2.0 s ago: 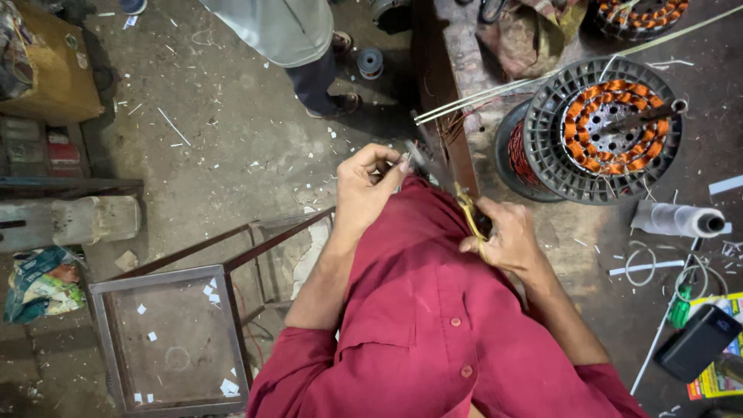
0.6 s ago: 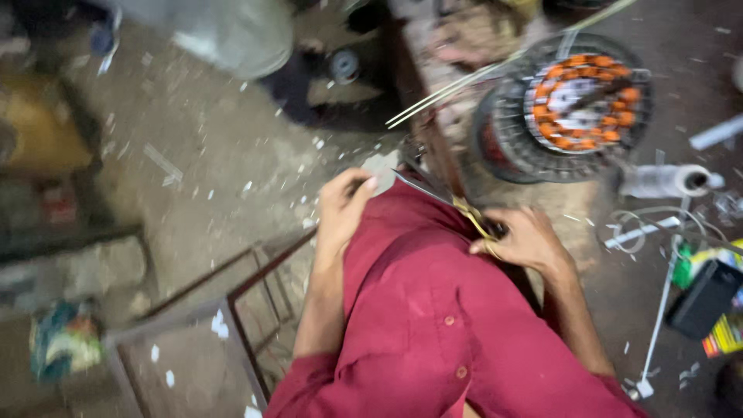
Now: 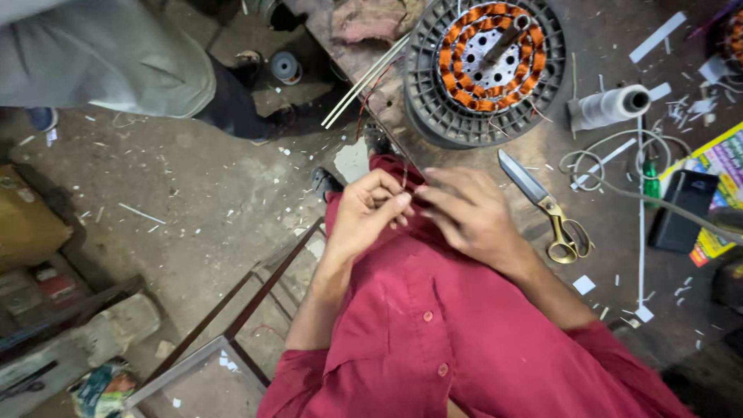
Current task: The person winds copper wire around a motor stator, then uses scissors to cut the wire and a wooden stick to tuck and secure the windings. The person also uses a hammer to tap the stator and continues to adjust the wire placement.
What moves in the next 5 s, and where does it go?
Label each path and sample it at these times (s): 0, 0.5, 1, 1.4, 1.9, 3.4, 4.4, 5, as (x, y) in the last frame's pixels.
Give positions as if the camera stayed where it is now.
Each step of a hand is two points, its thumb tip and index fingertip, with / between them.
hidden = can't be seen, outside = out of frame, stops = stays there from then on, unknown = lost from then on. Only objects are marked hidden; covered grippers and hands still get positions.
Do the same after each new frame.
red and black lead wires: (405, 188) (414, 228) (412, 224) (410, 221) (416, 232) (325, 245) (390, 171) (392, 174)
left hand: (402, 198)/(399, 197) (377, 243)/(371, 241) (265, 227)/(262, 223) (405, 225)/(408, 219) (409, 233)/(413, 231) (159, 298)/(172, 292) (374, 172)/(375, 172) (380, 181)/(381, 180)
right hand: (444, 213)/(435, 194) (435, 221)/(438, 212) (431, 256)/(428, 245) (418, 228)/(417, 216) (422, 233)/(427, 221) (424, 221)/(420, 220) (398, 189)/(395, 187) (398, 186)/(400, 179)

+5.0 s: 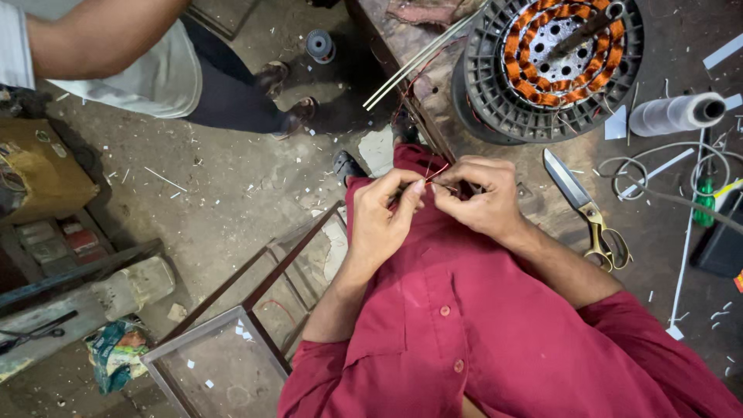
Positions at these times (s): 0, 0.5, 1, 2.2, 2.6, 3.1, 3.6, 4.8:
red and black lead wires: (434, 175) (435, 176) (438, 179) (424, 208) (428, 205) (421, 203) (406, 202) (418, 209)
left hand: (421, 183)/(422, 181) (423, 186)/(424, 183) (424, 194)/(425, 186) (410, 213)/(422, 207) (408, 208)/(419, 198) (411, 212)/(413, 195) (395, 208)/(398, 201) (417, 214)/(419, 214)
right hand: (439, 188)/(441, 180) (443, 190)/(443, 184) (439, 189)/(443, 184) (428, 216)/(428, 212) (426, 211)/(428, 205) (432, 208)/(436, 200) (419, 205)/(422, 199) (417, 216)/(415, 206)

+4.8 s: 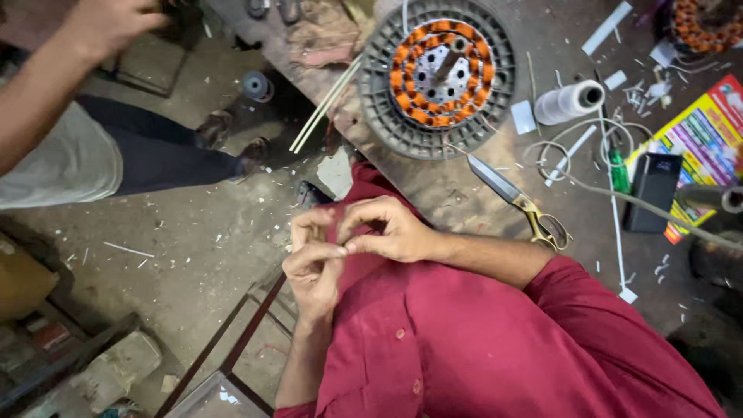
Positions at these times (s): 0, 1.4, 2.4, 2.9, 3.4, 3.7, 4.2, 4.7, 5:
copper-wound stator with shaft: (441, 73) (441, 73) (430, 165) (390, 187) (395, 213) (401, 203) (401, 205) (408, 208) (408, 208)
red and black lead wires: (345, 247) (601, 137) (535, 163) (574, 115) (553, 134) (546, 131) (528, 144) (548, 148) (539, 150)
left hand: (344, 253)/(344, 253) (474, 296)/(475, 195) (467, 248)/(427, 111) (426, 265)/(401, 153) (437, 291)/(357, 143) (451, 278)/(359, 140) (450, 279)/(361, 143) (457, 283)/(368, 150) (451, 281)/(371, 151)
right hand: (346, 254)/(343, 245) (598, 155)/(575, 145) (551, 124)/(529, 127) (607, 85)/(604, 82) (596, 106)/(582, 102) (606, 111)/(576, 114) (541, 149)/(538, 132) (540, 165)/(538, 150) (548, 155)/(534, 146)

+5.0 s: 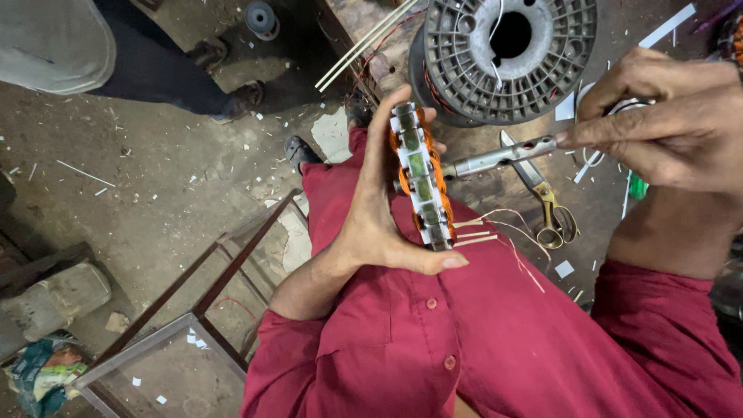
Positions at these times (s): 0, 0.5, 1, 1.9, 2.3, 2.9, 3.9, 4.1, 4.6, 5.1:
gold-handled scissors: (543, 190) (543, 190) (525, 165) (505, 178) (504, 182) (499, 207) hidden hidden hidden hidden
copper-wound stator with shaft: (421, 175) (414, 169) (391, 145) (404, 167) (373, 178) (379, 163) (511, 0) outside (487, 19) (476, 46)
red and black lead wires: (574, 137) (582, 130) (524, 41) (555, 50) (481, 41) (527, 80) outside outside outside outside
left hand: (456, 261)/(394, 102) (444, 245)/(389, 101) (438, 222)/(424, 152) (463, 235)/(337, 100) (310, 166)/(304, 103) (383, 251)/(402, 166) (469, 73)/outside outside (425, 55)/outside (494, 78)/(470, 55)
right hand: (581, 144)/(569, 132) (620, 158)/(632, 124) (525, 194)/(534, 162) (491, 196)/(514, 174) (487, 197)/(513, 171) (488, 207)/(506, 192) outside outside (501, 3)/outside (567, 10)/outside

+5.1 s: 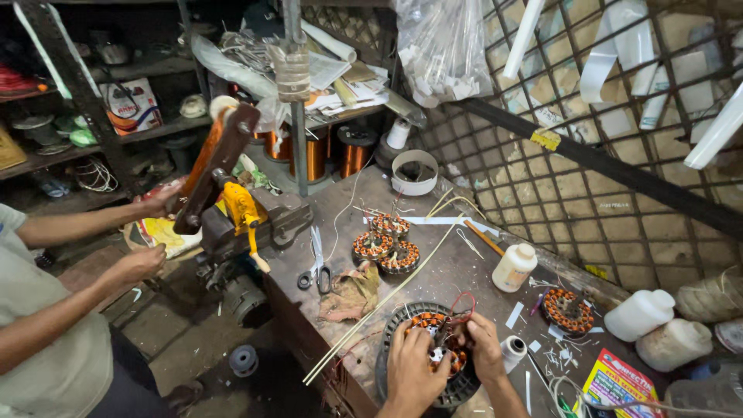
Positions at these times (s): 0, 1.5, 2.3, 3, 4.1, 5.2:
copper-wound stator with shaft: (433, 344) (432, 347) (430, 343) (443, 340) (459, 343) (462, 333)
red and black lead wires: (462, 307) (468, 309) (459, 315) hidden (470, 370) (459, 346)
left hand: (447, 354)/(431, 344) (433, 355)/(432, 339) (428, 357)/(430, 343) (434, 353)/(437, 347) (468, 398)/(434, 333) (459, 366)/(456, 359)
right hand: (469, 325)/(453, 320) (446, 318)/(449, 315) (449, 318)/(450, 311) (459, 339)/(462, 321) (462, 390)/(462, 383) (461, 364)/(470, 362)

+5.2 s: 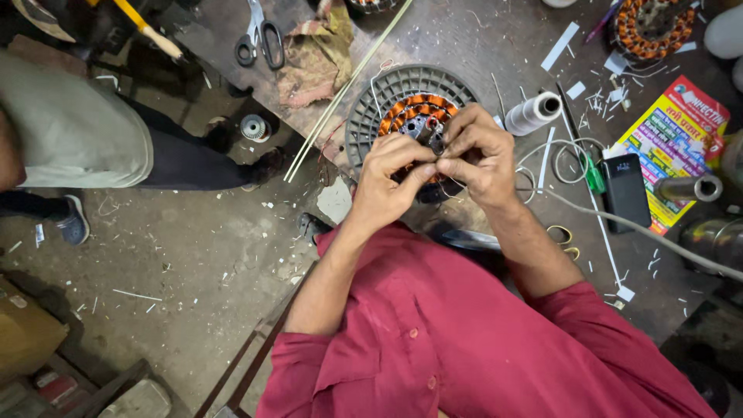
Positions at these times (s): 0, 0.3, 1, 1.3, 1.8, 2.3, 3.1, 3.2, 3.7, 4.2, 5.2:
red and black lead wires: (437, 142) (436, 147) (426, 150) (432, 147) (439, 149) (434, 160) (440, 163) (444, 162) (448, 152) (455, 154) (458, 165)
left hand: (434, 170)/(431, 161) (434, 167)/(427, 161) (419, 163)/(414, 156) (426, 175)/(423, 170) (431, 164)/(428, 159) (423, 162)/(420, 160) (434, 172)/(429, 169) (432, 178)/(427, 175) (432, 174)/(438, 154) (406, 164)/(408, 156) (448, 177)/(445, 163)
right hand: (437, 167)/(452, 157) (449, 152)/(463, 147) (432, 171)/(438, 159) (449, 147)/(453, 142) (438, 172)/(447, 154) (442, 173)/(449, 161) (444, 174)/(454, 164) (450, 167)/(458, 158) (451, 184)/(453, 174) (470, 172)/(476, 158) (473, 176)/(484, 173)

